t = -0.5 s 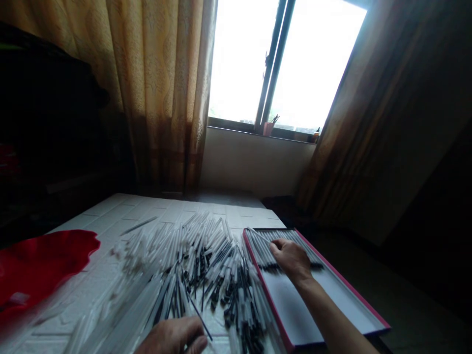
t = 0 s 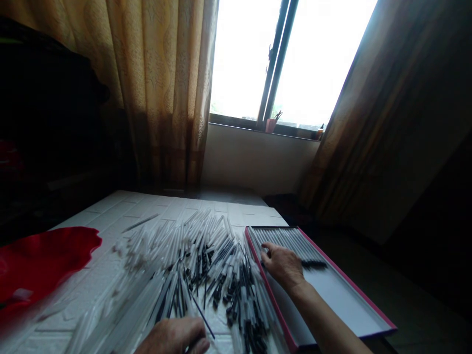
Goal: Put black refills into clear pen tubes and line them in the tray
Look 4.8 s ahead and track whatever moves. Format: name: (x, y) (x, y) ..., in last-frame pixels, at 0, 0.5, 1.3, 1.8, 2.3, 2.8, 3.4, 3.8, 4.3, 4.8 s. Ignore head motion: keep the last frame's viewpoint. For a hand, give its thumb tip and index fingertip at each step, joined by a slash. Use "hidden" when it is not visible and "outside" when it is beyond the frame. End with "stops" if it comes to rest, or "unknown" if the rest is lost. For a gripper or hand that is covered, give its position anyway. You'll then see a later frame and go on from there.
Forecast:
clear pen tube: hidden hidden hidden hidden (210, 281) (187, 276) (191, 283) (182, 282) (190, 285) (190, 289)
black pen refill: (203, 317) (203, 317) (203, 317) (203, 317) (203, 317) (203, 317) (203, 317) (211, 291) (223, 256) (202, 277)
right hand: (264, 251)/(262, 247) (265, 251)/(261, 252) (222, 247)/(213, 246) (214, 248)/(213, 250) (228, 260)/(224, 259) (215, 281)/(205, 282) (205, 302)/(202, 301) (203, 302)/(205, 308) (235, 251)/(231, 250) (212, 272)/(206, 269)

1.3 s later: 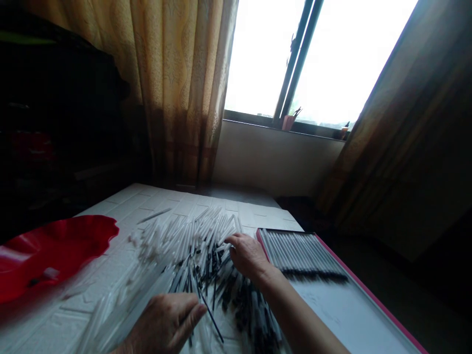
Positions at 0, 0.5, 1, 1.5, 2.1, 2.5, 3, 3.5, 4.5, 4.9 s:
clear pen tube: hidden hidden (221, 284) (198, 275) (201, 282) (192, 281) (201, 285) (201, 289) (201, 288) (205, 292)
black pen refill: (212, 318) (212, 318) (212, 318) (212, 318) (212, 318) (222, 294) (237, 260) (213, 279) hidden hidden
left hand: (204, 307)/(187, 330) (203, 306)/(186, 330) (202, 306)/(203, 285) (195, 289)/(202, 276) (198, 291)/(204, 286) (194, 283)/(200, 280) (200, 292)/(203, 283) (200, 297)/(206, 286) (199, 298)/(205, 285) (200, 305)/(207, 291)
right hand: (234, 248)/(224, 245) (225, 248)/(223, 250) (241, 264)/(237, 263) (226, 283)/(215, 283) (214, 303)/(211, 301) (212, 302)/(214, 309) (249, 255)/(245, 254) (224, 274)/(218, 271) (225, 292)/(218, 285) (228, 277)/(225, 278)

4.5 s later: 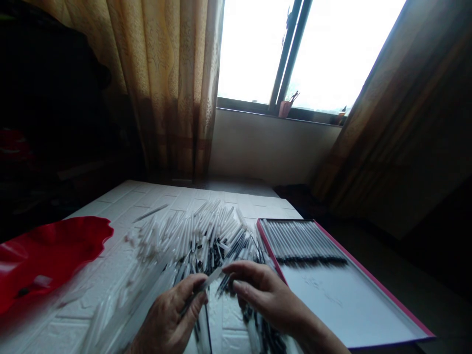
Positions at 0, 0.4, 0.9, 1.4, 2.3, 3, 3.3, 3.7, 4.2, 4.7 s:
clear pen tube: (204, 285) (209, 288) (210, 292) stops
small black pen tip: hidden (232, 272) (230, 281) (227, 284) hidden (228, 283) stops
left hand: (203, 296)/(209, 282) (204, 303)/(211, 287) (205, 303)/(215, 290) stops
right hand: (230, 288)/(222, 281) (232, 273)/(229, 273) (229, 278)/(225, 278) (232, 284)/(224, 286) (232, 285)/(226, 282) (236, 289)/(229, 285) (237, 285)/(232, 288) (238, 286)/(231, 283) stops

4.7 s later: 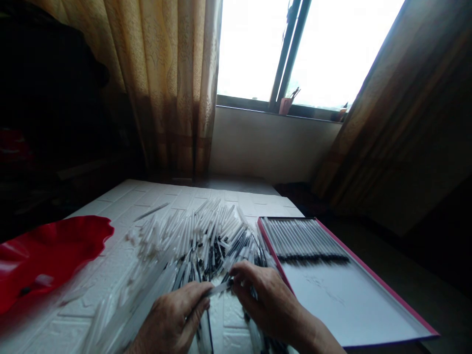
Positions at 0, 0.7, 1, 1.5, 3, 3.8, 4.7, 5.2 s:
clear pen tube: (212, 290) (217, 288) (220, 287) (220, 287) (220, 288) (220, 289) (215, 298) (220, 273)
left hand: (208, 300)/(216, 291) (208, 298)/(215, 294) (206, 296)/(210, 301) (206, 296)/(210, 302) (205, 298)/(210, 301) (206, 297)/(210, 302) (205, 305)/(212, 297) (60, 299)/(97, 287)
right hand: (239, 286)/(231, 282) (241, 281)/(237, 284) (241, 279)/(239, 284) (243, 278)/(241, 284) (243, 283)/(240, 284) (243, 283)/(242, 286) (229, 298)/(226, 311) (240, 281)/(229, 277)

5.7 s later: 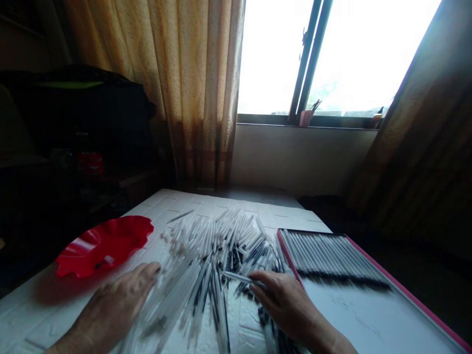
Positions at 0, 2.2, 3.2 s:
clear pen tube: (242, 279) (238, 304) (238, 280)
left hand: (144, 283)/(157, 277) (227, 298)/(232, 310) (231, 283)/(229, 283)
right hand: (254, 287)/(247, 285) (254, 313)/(246, 313) (252, 285)/(245, 282)

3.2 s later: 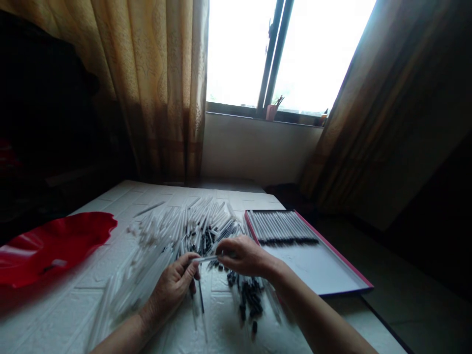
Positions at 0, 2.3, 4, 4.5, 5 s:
clear pen tube: (209, 259) (199, 269) hidden hidden hidden
clear pen tube: hidden hidden (218, 258) (223, 245) (227, 245)
left hand: (201, 261)/(201, 263) (197, 267)/(206, 275) (197, 281)/(207, 277) unknown
right hand: (221, 260)/(215, 260) (212, 228)/(207, 228) (225, 272)/(220, 271) (229, 263)/(222, 235) (230, 258)/(224, 237)

